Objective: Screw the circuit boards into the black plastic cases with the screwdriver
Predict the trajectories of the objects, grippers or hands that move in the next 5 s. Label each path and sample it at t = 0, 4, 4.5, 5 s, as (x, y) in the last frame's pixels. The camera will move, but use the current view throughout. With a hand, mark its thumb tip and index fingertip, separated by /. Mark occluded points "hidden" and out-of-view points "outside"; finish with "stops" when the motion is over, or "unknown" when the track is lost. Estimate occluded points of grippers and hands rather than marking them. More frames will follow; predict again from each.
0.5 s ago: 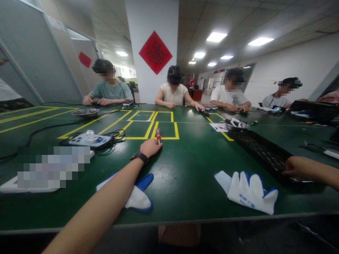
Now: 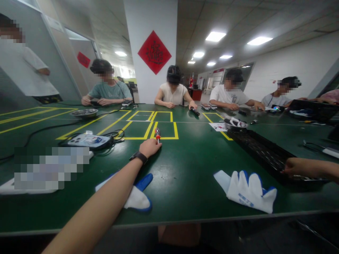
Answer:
black plastic case: (268, 155) (268, 155) (270, 156) (249, 146)
small tan circuit board: hidden (257, 151) (257, 151) (243, 143)
right hand: (281, 170)/(290, 174) (287, 137)/(296, 152) (274, 142)/(282, 152) (243, 133)/(245, 142)

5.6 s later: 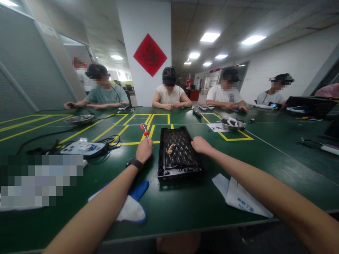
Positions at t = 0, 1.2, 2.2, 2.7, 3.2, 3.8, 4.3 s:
red-handled screwdriver: (146, 133) (189, 139) (202, 133) (193, 140) hidden hidden (196, 148)
small tan circuit board: (171, 149) (171, 149) (171, 149) (171, 148) (176, 145) (174, 152) (170, 176)
left hand: (151, 139)/(152, 146) (178, 147)/(174, 156) (174, 144)/(176, 141) (174, 153)/(170, 150) (170, 147)/(172, 143) (161, 136)/(167, 134) (160, 143)/(162, 138)
right hand: (192, 143)/(193, 146) (190, 135)/(187, 137) (198, 130)/(199, 135) (193, 145)/(198, 146) (188, 140)/(188, 138) (178, 155)/(176, 153) (176, 178)/(175, 175)

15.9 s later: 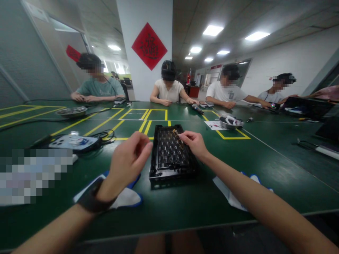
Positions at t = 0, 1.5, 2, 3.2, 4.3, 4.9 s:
small tan circuit board: (176, 133) (165, 164) stops
right hand: (181, 135)/(179, 138) (171, 164)/(167, 162) stops

